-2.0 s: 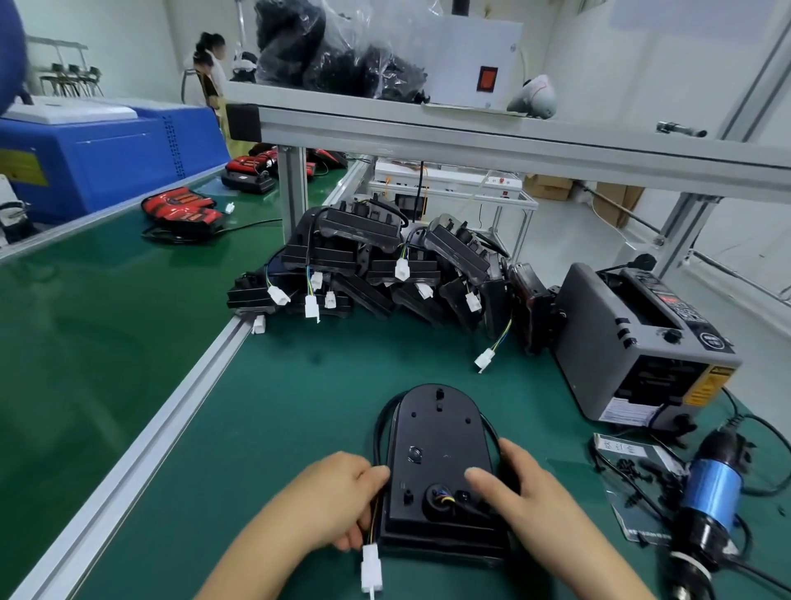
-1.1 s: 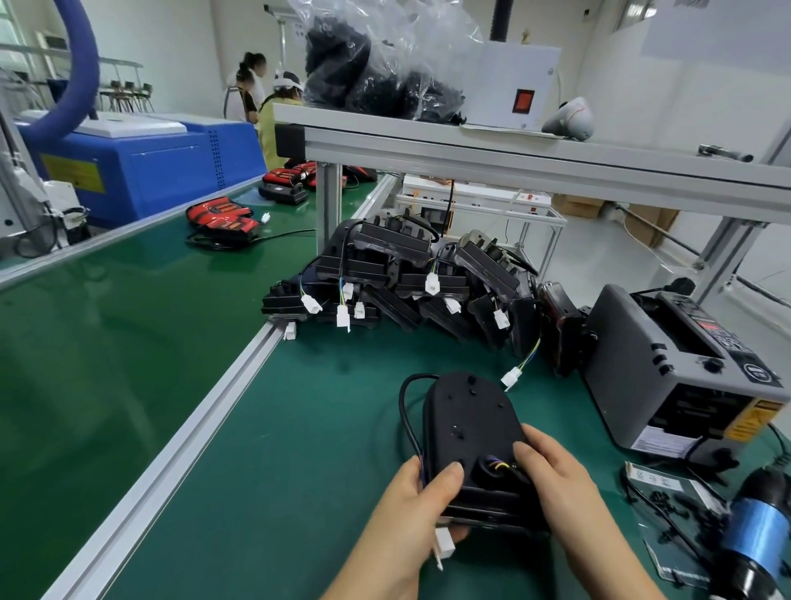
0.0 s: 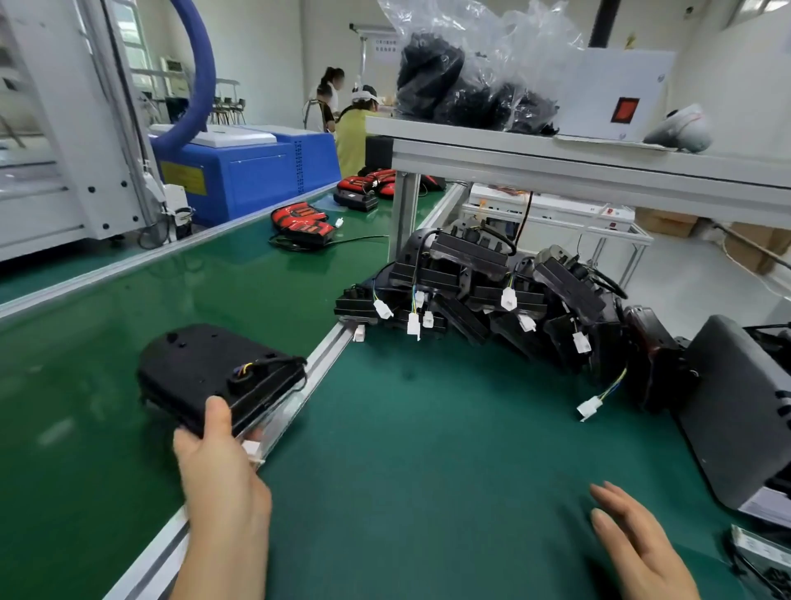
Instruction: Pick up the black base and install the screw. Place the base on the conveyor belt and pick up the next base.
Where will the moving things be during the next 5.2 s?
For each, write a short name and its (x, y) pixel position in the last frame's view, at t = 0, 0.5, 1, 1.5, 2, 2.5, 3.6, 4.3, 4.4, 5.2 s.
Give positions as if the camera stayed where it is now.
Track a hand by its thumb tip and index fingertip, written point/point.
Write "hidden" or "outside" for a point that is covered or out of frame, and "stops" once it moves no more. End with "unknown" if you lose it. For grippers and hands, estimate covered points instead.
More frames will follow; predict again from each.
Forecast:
black plastic base with cable: (220, 375) (143, 411) (127, 410) (117, 420) (96, 433) (189, 418) stops
black plastic base with cable: (570, 288) (570, 288) (570, 288) (570, 288) (570, 288) (570, 288) (564, 269) (557, 418) (545, 451) (521, 512)
left hand: (212, 395)/(212, 393) (132, 420)/(128, 439) (113, 428)/(103, 439) (96, 444)/(97, 455) (83, 456)/(54, 482) (283, 326)/(271, 297) (504, 395)/(508, 396) (502, 343)/(509, 375) (511, 373)/(514, 397) (494, 457)/(504, 458)
right hand: (588, 519)/(579, 490) (591, 526)/(581, 493) (581, 527)/(574, 494) (585, 532)/(576, 498) (591, 524)/(586, 491) (581, 524)/(585, 488) (562, 296)/(578, 247) (577, 511)/(576, 423) (565, 558)/(559, 462) outside/(518, 525)

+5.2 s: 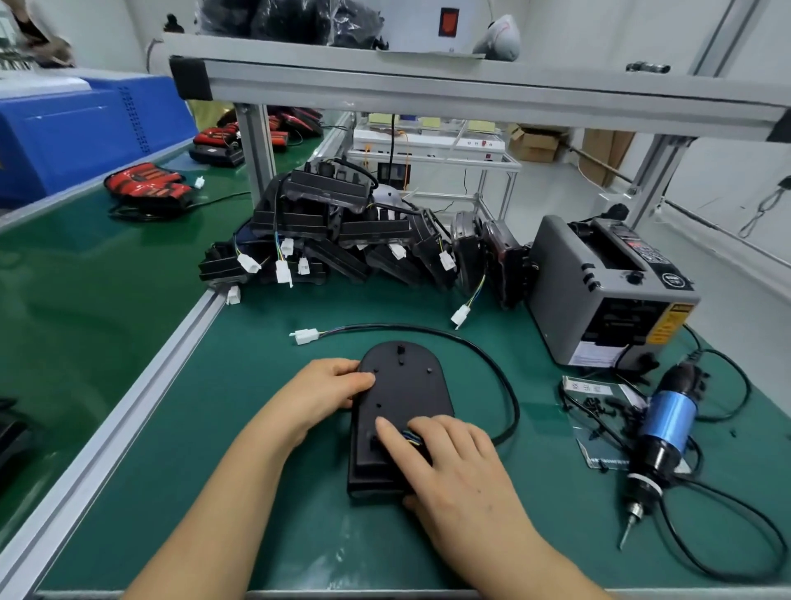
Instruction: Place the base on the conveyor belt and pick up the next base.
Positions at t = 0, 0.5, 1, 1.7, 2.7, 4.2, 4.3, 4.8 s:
black plastic base with cable: (399, 414) (404, 420) (405, 428) (408, 427) (415, 419) stops
small black cable clamp: hidden hidden hidden hidden (446, 403) (444, 426) (436, 435) (430, 462)
left hand: (373, 376)/(384, 374) (392, 383)/(377, 340) (392, 384)/(372, 339) (380, 375)/(379, 343) (440, 397)/(440, 396) (434, 419)/(429, 428) (424, 425)/(422, 431) (418, 463)/(420, 457)
right hand: (422, 493)/(392, 425) (405, 507)/(396, 437) (630, 383)/(622, 388) (569, 365)/(563, 365) (447, 410)/(445, 407) (445, 429)/(438, 441) (440, 437)/(439, 448) (433, 475)/(438, 468)

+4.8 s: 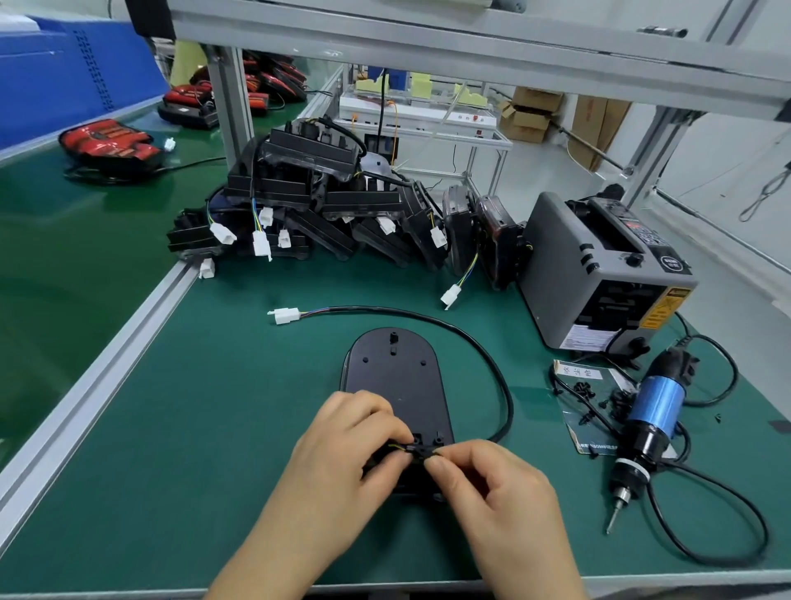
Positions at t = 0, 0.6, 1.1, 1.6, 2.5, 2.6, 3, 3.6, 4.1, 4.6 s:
small black screw: hidden hidden hidden hidden hidden hidden hidden (516, 416) (418, 433) hidden
left hand: (407, 453)/(409, 447) (411, 450)/(409, 449) (414, 417)/(413, 434) stops
right hand: (423, 465)/(428, 458) (418, 447)/(440, 439) (415, 443)/(429, 439) (418, 446)/(424, 440) (574, 435)/(580, 428) (573, 432)/(578, 428) (579, 435)/(589, 428) (511, 421)/(518, 427) (412, 438)/(425, 441) (407, 436)/(425, 441)

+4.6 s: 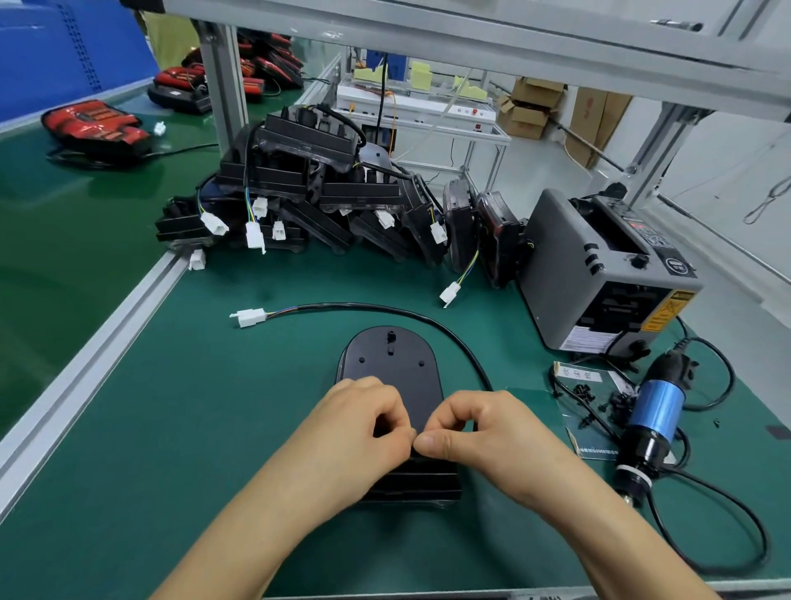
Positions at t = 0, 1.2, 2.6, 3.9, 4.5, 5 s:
left hand: (413, 425)/(406, 436) (410, 427)/(410, 447) (425, 471)/(423, 467) (409, 466)/(404, 449) (418, 466)/(416, 466) (390, 460)/(411, 461)
right hand: (405, 442)/(424, 447) (409, 448)/(426, 448) (419, 450)/(428, 461) (401, 446)/(412, 434) (406, 444)/(418, 435) (400, 439)/(415, 438)

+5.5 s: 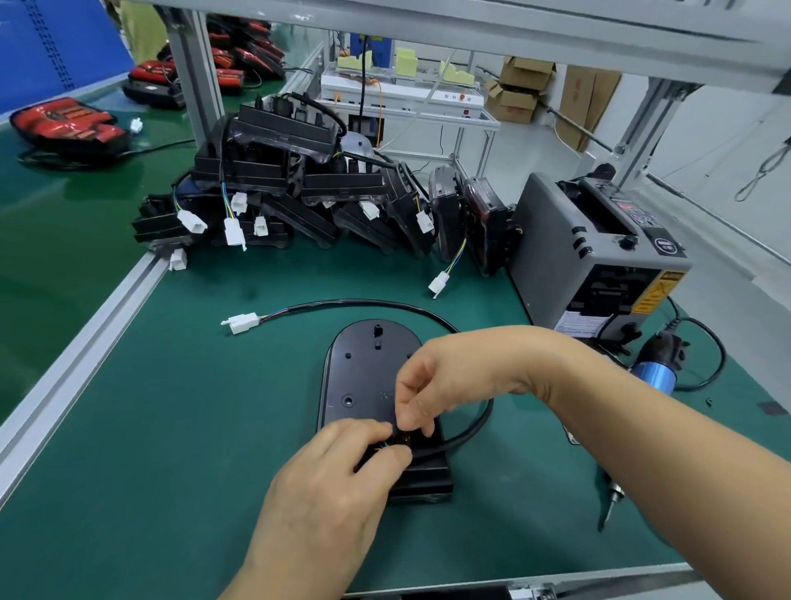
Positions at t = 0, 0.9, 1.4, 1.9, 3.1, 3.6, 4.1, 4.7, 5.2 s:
blue and black electric screwdriver: (649, 388) (649, 388) (647, 401) (710, 369) (583, 290) (492, 282) (460, 280) (474, 279) (662, 319)
left hand: (387, 453)/(401, 450) (387, 455)/(412, 456) (386, 454)/(410, 456) (386, 458)/(410, 457) (383, 455)/(406, 454) (384, 457)/(404, 452) (387, 454)/(404, 451) (387, 457)/(405, 457) (404, 457)/(404, 465)
right hand: (391, 426)/(399, 428) (553, 328)/(571, 345) (611, 373)/(656, 403) (697, 333)/(689, 352) (605, 225)/(594, 219) (496, 221)/(496, 212) (438, 225)/(451, 210) (462, 226)/(463, 214) (684, 266)/(654, 261)

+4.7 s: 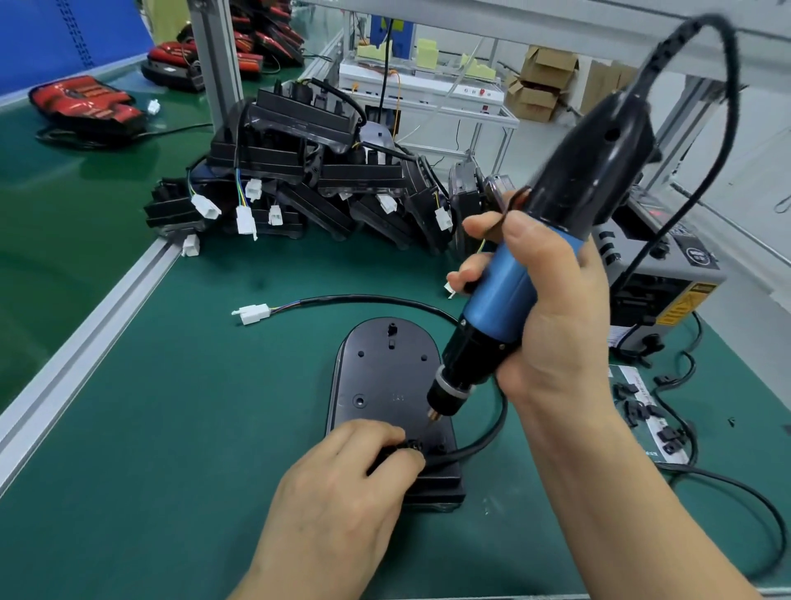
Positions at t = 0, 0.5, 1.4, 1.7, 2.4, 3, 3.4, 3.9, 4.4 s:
black plastic base with cable: (394, 408) (400, 405) stops
blue and black electric screwdriver: (514, 287) (703, 337) (700, 414) (682, 415) (676, 411) (666, 410) stops
left hand: (399, 463)/(417, 464) (418, 465)/(416, 473) (442, 474)/(421, 466) (443, 476)/(421, 466) (440, 473)/(418, 467) (439, 476)/(419, 468) (440, 475)/(419, 468) (439, 478)/(420, 468) (446, 478)/(422, 458)
right hand: (497, 227)/(494, 214) (727, 281)/(693, 274) (702, 362)/(691, 380) (682, 363)/(677, 387) (665, 382)/(718, 378) (681, 340)/(670, 339) (646, 300)/(641, 310) (644, 295)/(652, 309) (651, 299)/(649, 308)

